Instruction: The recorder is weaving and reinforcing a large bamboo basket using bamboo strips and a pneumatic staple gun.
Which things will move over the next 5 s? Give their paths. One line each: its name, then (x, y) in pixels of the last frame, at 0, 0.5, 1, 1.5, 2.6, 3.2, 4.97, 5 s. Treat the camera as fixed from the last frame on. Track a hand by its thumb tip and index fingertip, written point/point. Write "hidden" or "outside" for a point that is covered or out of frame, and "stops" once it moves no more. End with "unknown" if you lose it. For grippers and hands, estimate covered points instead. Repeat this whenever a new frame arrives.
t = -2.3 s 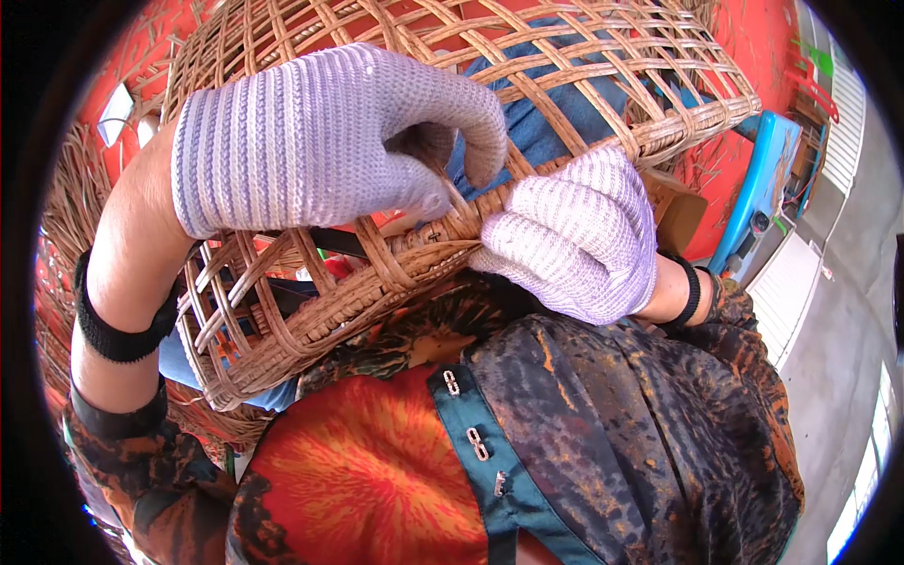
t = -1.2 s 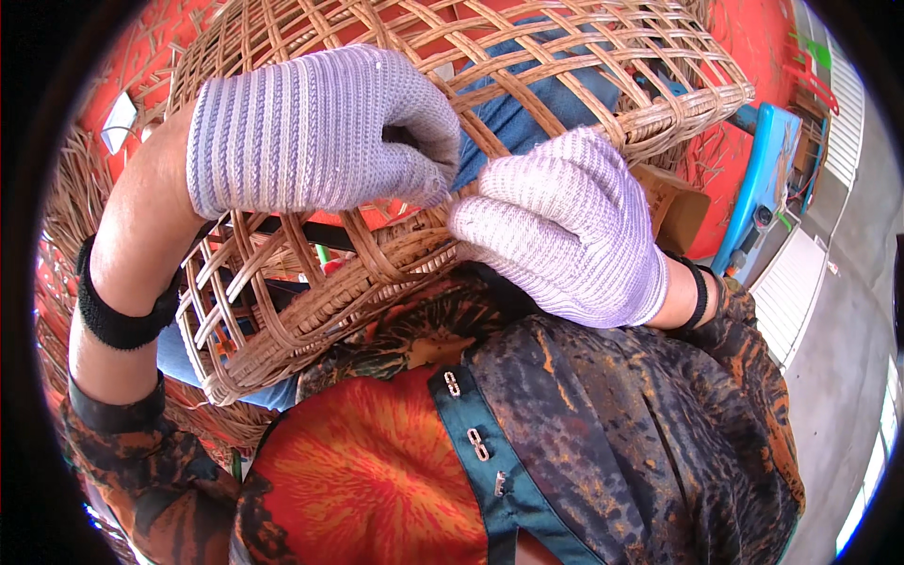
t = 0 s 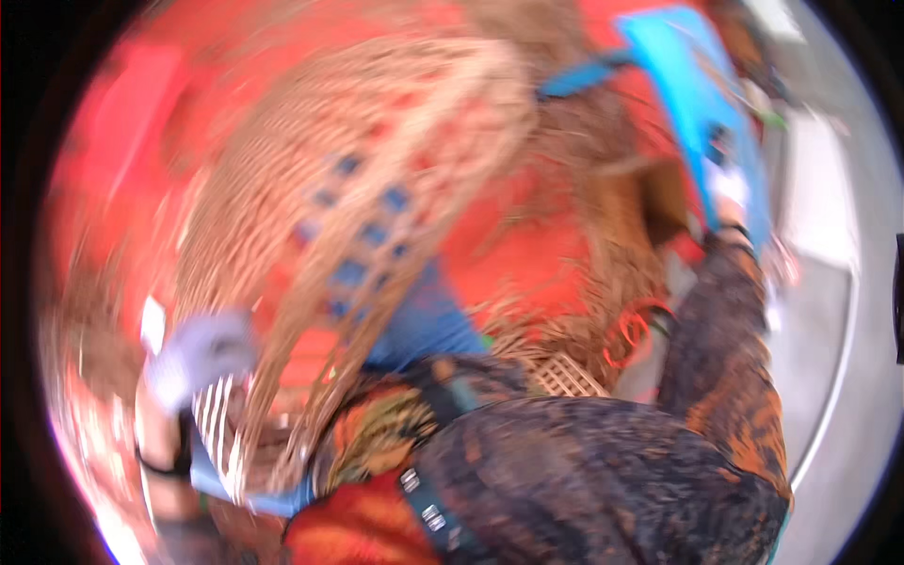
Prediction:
large woven bamboo basket: (353, 226) (302, 275) (319, 284) (298, 322) (314, 333) (316, 336) (302, 312) (300, 311)
gray pneumatic staple gun: (720, 148) (720, 157) (621, 197) (219, 333) (215, 376) (219, 379) (332, 139) (379, 117)
left hand: (250, 359)/(247, 355) (286, 351)/(289, 342) (301, 323)/(304, 312) (324, 297)/(342, 267) (362, 289)/(370, 276) (364, 292)/(368, 275) (293, 306)/(302, 287) (287, 305)/(294, 286)
right hand: (716, 162)/(729, 155) (719, 173)/(726, 182) (763, 106)/(749, 112) (312, 317)/(369, 280) (381, 312)/(416, 252) (383, 313)/(414, 252) (565, 9)/(579, 36) (583, 13)/(595, 39)

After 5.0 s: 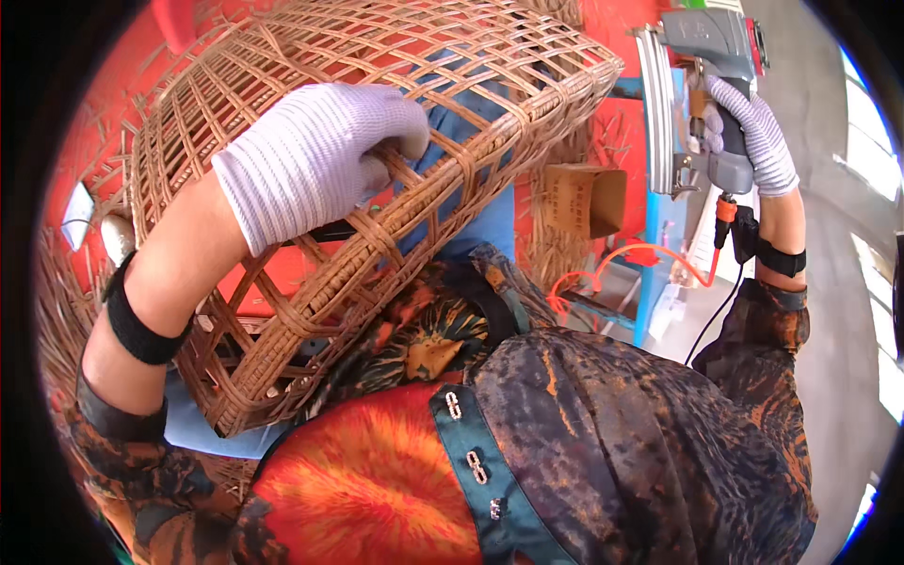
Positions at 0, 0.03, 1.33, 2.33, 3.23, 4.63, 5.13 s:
large woven bamboo basket: (381, 177) (381, 174) (318, 97) hidden hidden hidden hidden
gray pneumatic staple gun: (706, 92) (707, 98) (693, 185) (703, 193) stops
left hand: (369, 166)/(399, 147) (362, 162)/(393, 142) (269, 320)/(286, 270) unknown
right hand: (714, 80)/(701, 91) (714, 84)/(701, 95) (684, 186)/(700, 203) unknown

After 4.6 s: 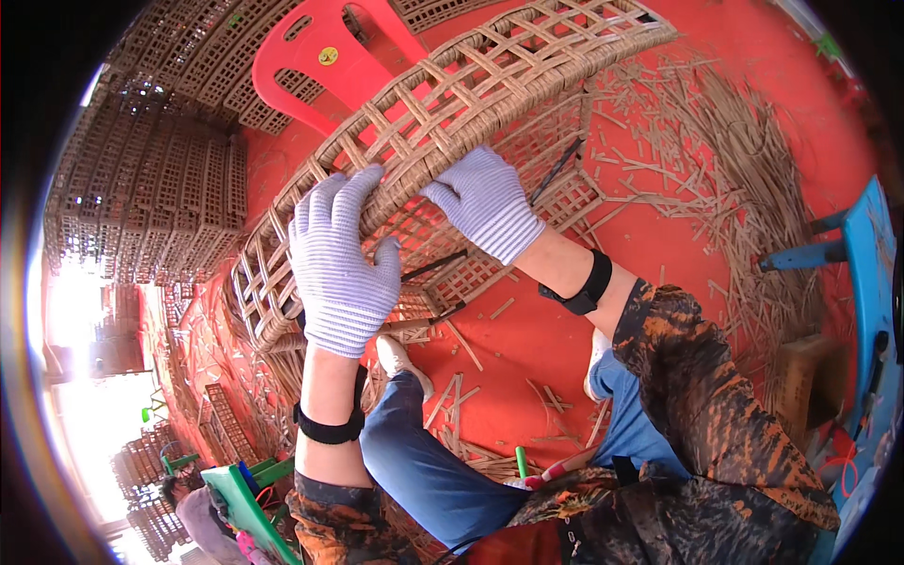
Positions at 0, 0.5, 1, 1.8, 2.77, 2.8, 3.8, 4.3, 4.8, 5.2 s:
large woven bamboo basket: (438, 162) (503, 229) (600, 359) (616, 375) (614, 382) (615, 381) (611, 448) (607, 469) (600, 466) (605, 486)
left hand: (376, 240)/(375, 172) (464, 347)/(478, 287) (544, 474)/(569, 450) (536, 385)/(545, 363) (566, 383)/(564, 370) (564, 382)/(561, 369) (559, 448)/(565, 440) (565, 463)/(573, 460) (539, 465)/(558, 462) (553, 466)/(569, 461)
right hand: (423, 190)/(428, 176) (439, 241)/(422, 225) (527, 358)/(514, 332) (570, 390)/(558, 359) (577, 381)/(567, 390) (578, 386)/(569, 396) (666, 414)/(663, 398) (588, 462)/(562, 440) (575, 431)/(591, 423) (596, 453)/(595, 462)

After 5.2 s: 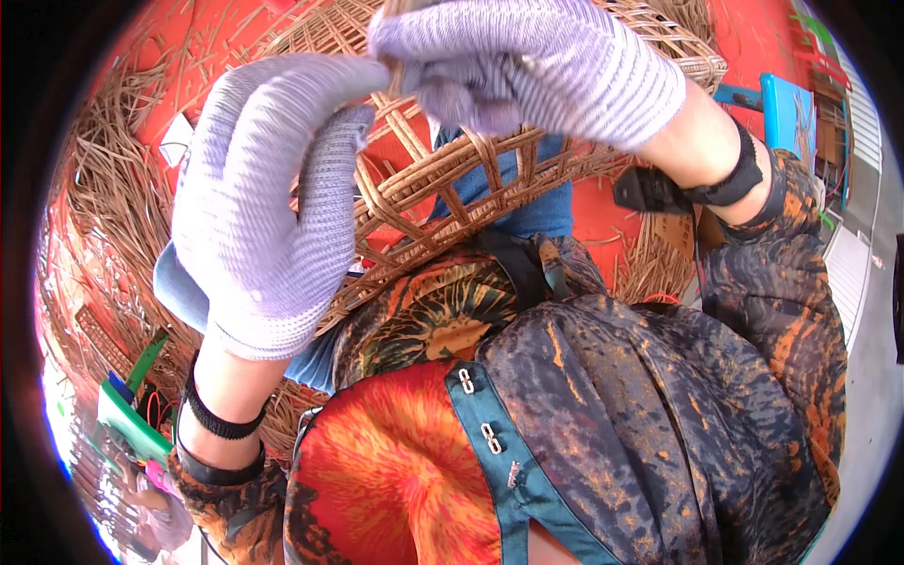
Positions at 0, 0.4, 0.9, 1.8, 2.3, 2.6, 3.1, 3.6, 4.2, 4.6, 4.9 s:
large woven bamboo basket: (438, 141) (421, 146) (412, 150) (417, 143) (393, 137) (401, 161) (404, 164) (402, 156) (415, 151) stops
left hand: (340, 128)/(359, 89) (401, 203)/(396, 183) (410, 210)/(403, 197) (392, 182)/(398, 147) (368, 290)/(374, 251) (377, 331)/(382, 310) (376, 323)/(382, 296) (347, 258)/(362, 222) (362, 145)/(381, 100) (372, 147)/(382, 133) (374, 142)/(385, 132)
right hand: (400, 11)/(406, 69) (410, 135)/(438, 128) (422, 165)/(462, 158) (425, 148)/(449, 152) (451, 173)/(476, 156) (469, 205)/(478, 186) (445, 192)/(458, 179) (427, 183)/(446, 169) (399, 148)/(401, 140) (425, 137)/(423, 111) (445, 154)/(423, 124)

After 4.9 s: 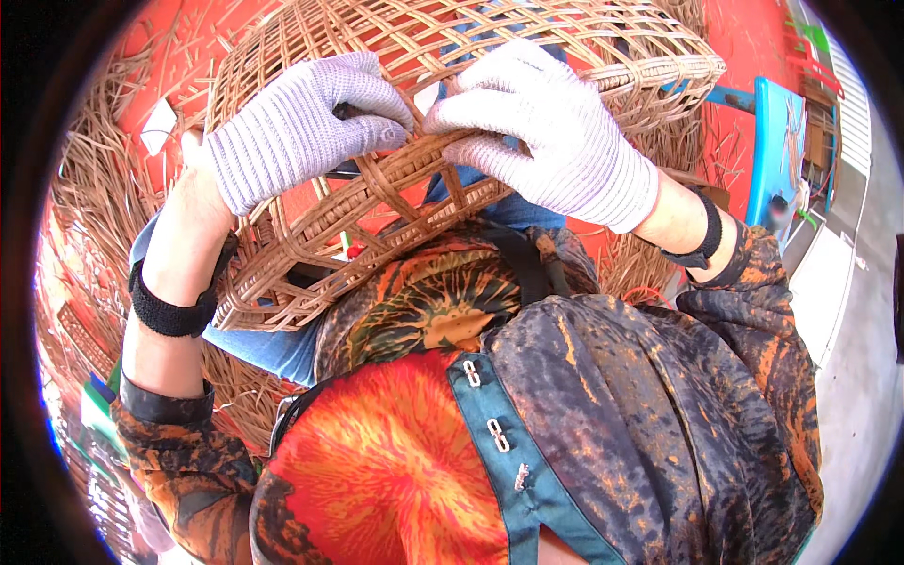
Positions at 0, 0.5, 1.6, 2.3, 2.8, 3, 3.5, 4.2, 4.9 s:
large woven bamboo basket: (431, 141) (430, 130) (429, 114) (505, 81) (488, 57) (460, 53) (481, 58) (499, 57) (500, 58)
gray pneumatic staple gun: (777, 212) (777, 212) (777, 212) (777, 212) (783, 217) (781, 213) (814, 239) (804, 219) (799, 218)
left hand: (385, 136)/(397, 125) (391, 126)/(396, 120) (395, 159)/(399, 155) (381, 142)/(381, 140) (292, 141)/(296, 135) (260, 152)/(267, 143) (288, 144)/(291, 138) (316, 145)/(315, 137) (315, 149)/(317, 142)
right hand: (463, 153)/(444, 122) (453, 145)/(442, 117) (480, 203)/(456, 176) (734, 101)/(753, 91) (765, 221)/(773, 237) (765, 215)/(774, 230) (813, 233)/(806, 230) (799, 207)/(797, 212) (796, 207)/(791, 210)

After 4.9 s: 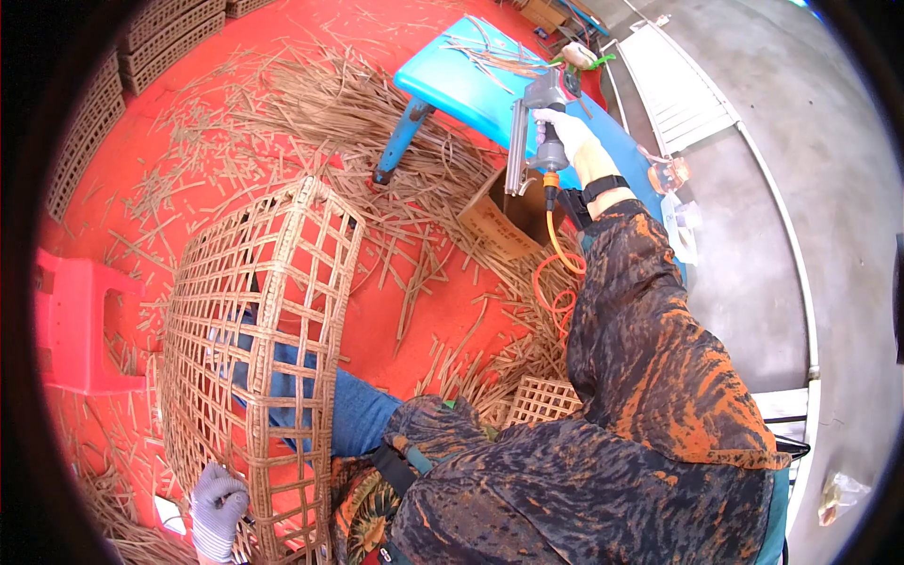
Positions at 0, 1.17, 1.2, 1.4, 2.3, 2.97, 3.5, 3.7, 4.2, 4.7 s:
large woven bamboo basket: (257, 360) (256, 456) (253, 459) (266, 468) (266, 476) (277, 493) (276, 495) (276, 485) (266, 479) (259, 468)
gray pneumatic staple gun: (540, 120) (232, 272) (220, 293) (195, 359) (266, 392) (281, 389) (287, 383) (292, 382) (294, 401) (290, 406)
left hand: (243, 502)/(241, 497) (264, 477)/(264, 469) (265, 479)/(265, 469) (273, 480)/(273, 469) (266, 475)/(265, 466) (284, 475)/(287, 465) (285, 473)/(279, 462) (282, 472)/(275, 457) (259, 471)/(259, 459) (250, 454)/(252, 443)
right hand: (534, 114)/(536, 120) (251, 284)/(251, 269) (235, 308)/(234, 288) (212, 397)/(200, 349) (299, 456)/(292, 413) (310, 466)/(293, 392) (318, 457)/(308, 395) (324, 457)/(319, 400) (330, 481)/(326, 431) (322, 485)/(328, 436)

